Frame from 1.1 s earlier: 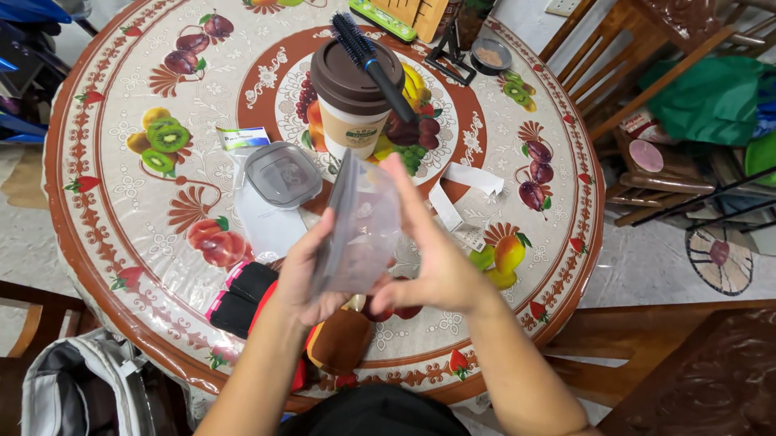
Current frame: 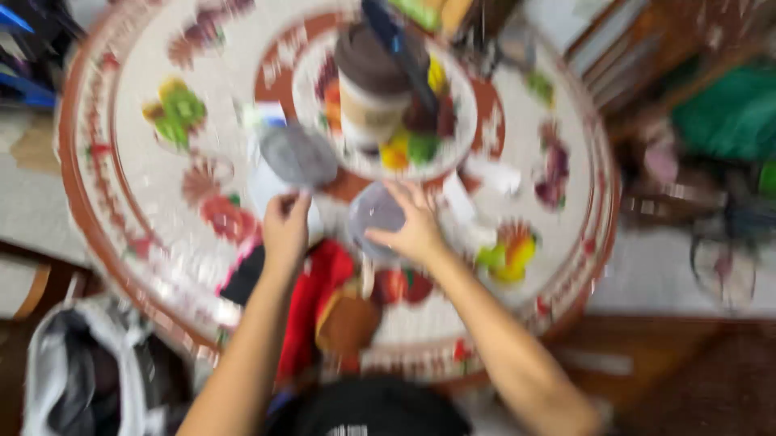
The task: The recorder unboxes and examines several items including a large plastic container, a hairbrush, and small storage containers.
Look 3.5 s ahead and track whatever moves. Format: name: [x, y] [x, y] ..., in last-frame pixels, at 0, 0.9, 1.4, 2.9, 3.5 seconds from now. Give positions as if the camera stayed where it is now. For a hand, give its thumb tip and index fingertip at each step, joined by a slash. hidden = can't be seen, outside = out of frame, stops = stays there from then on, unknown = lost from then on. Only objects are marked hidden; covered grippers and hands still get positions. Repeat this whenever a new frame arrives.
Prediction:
small clear plastic container: [378, 220] [410, 175] [403, 194] [305, 146] [306, 150]
gray container lid: [373, 225] [332, 232] [353, 215] [302, 134] [305, 142]
left hand: [301, 199]/[298, 200] [334, 213]/[297, 187] [367, 227]/[342, 201] [338, 176]/[291, 95] [243, 179]/[220, 176]
right hand: [367, 226]/[401, 166] [400, 189]/[442, 127] [403, 196]/[434, 160] [415, 194]/[418, 172] [347, 205]/[344, 164]

